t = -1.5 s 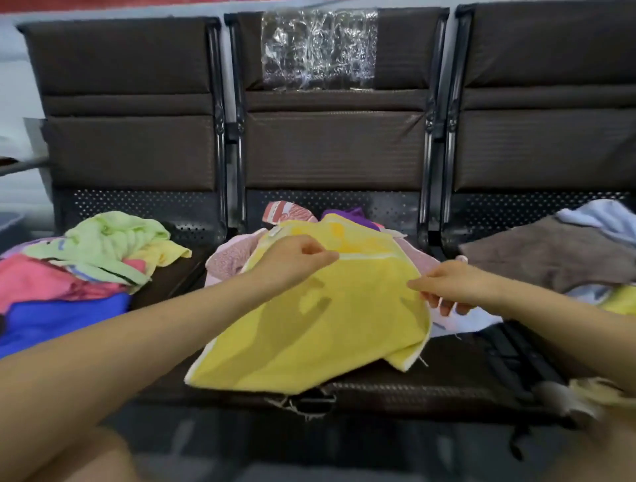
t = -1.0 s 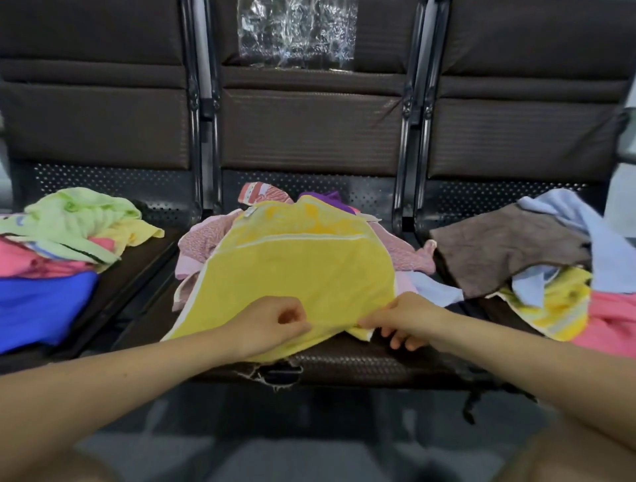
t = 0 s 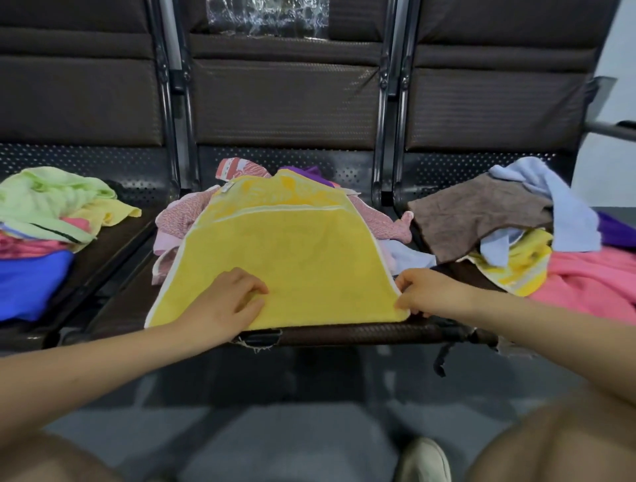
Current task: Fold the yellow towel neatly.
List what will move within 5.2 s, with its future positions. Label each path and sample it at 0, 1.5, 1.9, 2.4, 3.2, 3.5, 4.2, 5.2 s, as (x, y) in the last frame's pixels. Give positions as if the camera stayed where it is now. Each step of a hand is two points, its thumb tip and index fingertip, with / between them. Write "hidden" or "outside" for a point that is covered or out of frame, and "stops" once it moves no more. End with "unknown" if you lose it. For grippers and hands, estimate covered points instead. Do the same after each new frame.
yellow towel with white edging: (278, 253) (270, 232) (271, 226) (282, 261) (292, 283) (293, 283) (292, 274) (297, 285)
left hand: (263, 301)/(268, 292) (248, 240)/(236, 253) (205, 235)/(186, 245) (168, 274)/(175, 284) (193, 249)/(183, 260) (204, 261)/(194, 259) (200, 272)/(188, 274) (238, 251)/(242, 257)
right hand: (397, 305)/(399, 297) (279, 272)/(294, 268) (350, 212)/(358, 228) (372, 254)/(361, 266) (356, 227)/(357, 240) (352, 233)/(360, 235) (363, 226)/(358, 229) (375, 260)/(368, 258)

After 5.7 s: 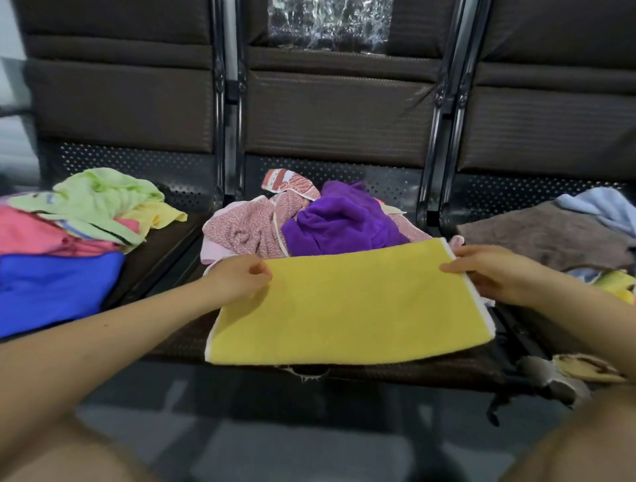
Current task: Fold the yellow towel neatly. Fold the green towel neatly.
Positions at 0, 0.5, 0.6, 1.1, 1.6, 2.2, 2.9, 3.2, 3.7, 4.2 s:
yellow towel with white edging: (353, 306) (309, 309) (294, 311) (281, 305) (277, 304) (72, 251) (70, 293) (71, 292) (63, 290) (49, 279)
light green striped towel: (94, 201) (94, 201) (94, 201) (94, 201) (94, 201) (94, 201) (89, 201) (106, 191) (121, 130) (254, 55)
left hand: (268, 273)/(269, 277) (244, 286)/(248, 287) (241, 263)/(250, 278) (251, 260)/(253, 255) (241, 282)/(243, 287) outside (31, 262)/(28, 258) (24, 253)/(27, 251) (29, 247)/(32, 255) (189, 153)/(204, 178)
right hand: (440, 268)/(434, 266) (328, 237)/(329, 242) (296, 236)/(292, 243) (327, 252)/(339, 265) (290, 286)/(285, 279) (92, 231)/(113, 229) (55, 203)/(79, 204) (54, 216)/(78, 222) (121, 63)/(102, 77) outside

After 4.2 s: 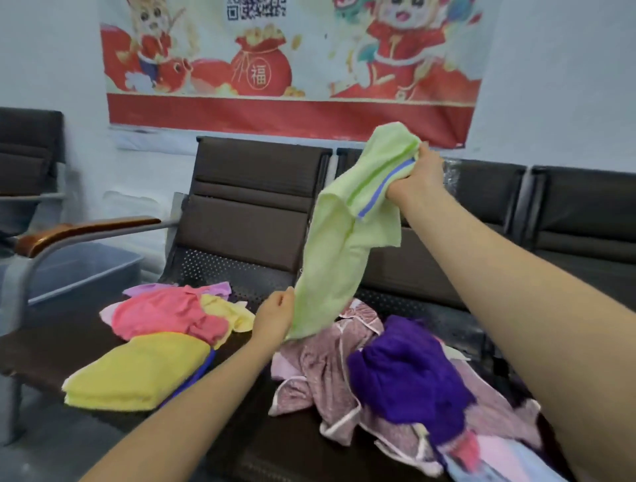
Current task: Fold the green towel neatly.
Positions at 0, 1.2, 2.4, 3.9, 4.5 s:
light green striped towel: (348, 224) (407, 373) (397, 419) (378, 402) (443, 427)
left hand: (290, 288)/(295, 307) (388, 305)/(403, 317) (430, 356)/(418, 355) (370, 379)/(355, 399) (404, 378)/(399, 396)
right hand: (412, 143)/(397, 142) (484, 332)/(470, 339) (471, 367)/(476, 367) (397, 405)/(395, 420) (557, 400)/(542, 402)

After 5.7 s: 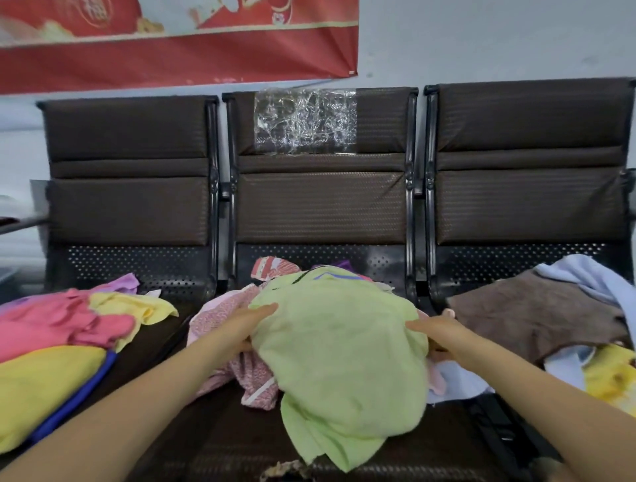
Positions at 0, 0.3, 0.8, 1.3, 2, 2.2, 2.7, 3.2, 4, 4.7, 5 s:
light green striped towel: (340, 358) (345, 357) (337, 337) (336, 359) (327, 341) (323, 335) (314, 346) (320, 344) (340, 380) (337, 395) (334, 394)
left hand: (279, 303)/(279, 312) (293, 365)/(276, 380) (262, 285)/(277, 280) (242, 312)/(238, 305) (317, 391)/(313, 385) (325, 357)/(324, 367) (263, 284)/(250, 306) (276, 304)/(277, 317) (265, 338)/(254, 361) (262, 378)/(258, 380) (254, 379)/(253, 375)
right hand: (404, 320)/(408, 311) (395, 383)/(404, 384) (384, 304)/(368, 301) (409, 337)/(404, 315) (348, 387)/(350, 394) (333, 364)/(337, 375) (370, 316)/(392, 335) (367, 318)/(374, 314) (426, 338)/(415, 338) (405, 367)/(416, 370) (412, 360)/(429, 370)

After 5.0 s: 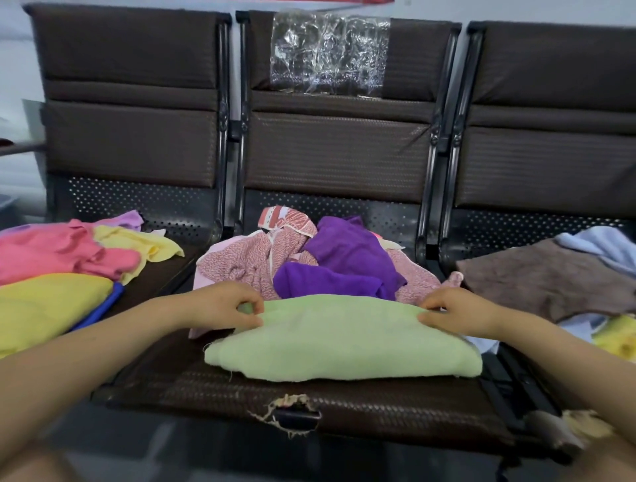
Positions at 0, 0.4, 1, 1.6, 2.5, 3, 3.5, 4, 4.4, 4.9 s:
light green striped towel: (340, 340) (354, 256) (368, 166) (334, 292) (335, 324) (327, 308) (333, 294) (338, 288) (336, 300) (326, 345)
left hand: (262, 319)/(262, 315) (240, 165)/(245, 167) outside (245, 203)/(250, 204) (301, 263)/(293, 271) (333, 383)/(322, 375) (338, 328)/(320, 322) (255, 289)/(246, 300) (237, 298)/(249, 303) (227, 352)/(232, 366)
right hand: (421, 315)/(439, 325) (468, 195)/(466, 201) outside (424, 230)/(416, 237) (368, 265)/(366, 270) (366, 395)/(374, 385) (357, 345)/(368, 344) (428, 289)/(421, 303) (425, 309)/(422, 331) (417, 340)/(415, 359)

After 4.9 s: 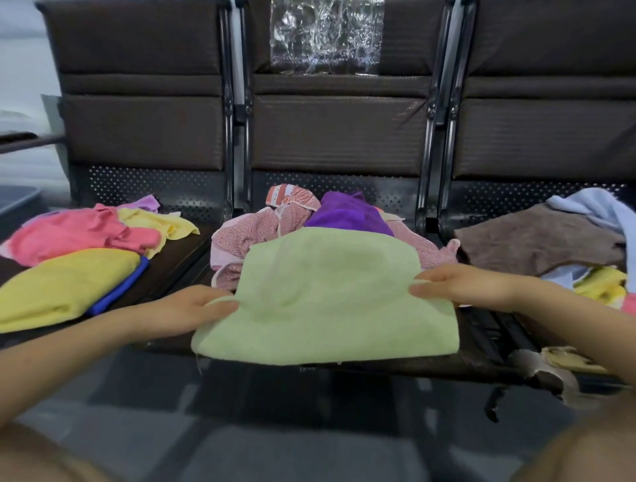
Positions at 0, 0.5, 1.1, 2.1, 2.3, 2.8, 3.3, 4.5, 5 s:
light green striped towel: (330, 298) (333, 274) (334, 282) (335, 278) (341, 275) (375, 289) (349, 297) (325, 301) (324, 304)
left hand: (245, 300)/(249, 315) (255, 228)/(255, 240) (264, 242)/(260, 243) (268, 253)/(272, 262) (272, 245)/(274, 256) (284, 267)/(294, 270) (270, 266)/(275, 276) (287, 267)/(294, 273) (296, 276)/(299, 287)
right hand: (409, 289)/(408, 306) (416, 224)/(431, 239) (400, 244)/(419, 256) (393, 265)/(387, 262) (401, 259)/(395, 259) (460, 229)/(453, 249) (383, 228)/(381, 234) (361, 266)/(360, 260) (335, 279)/(331, 282)

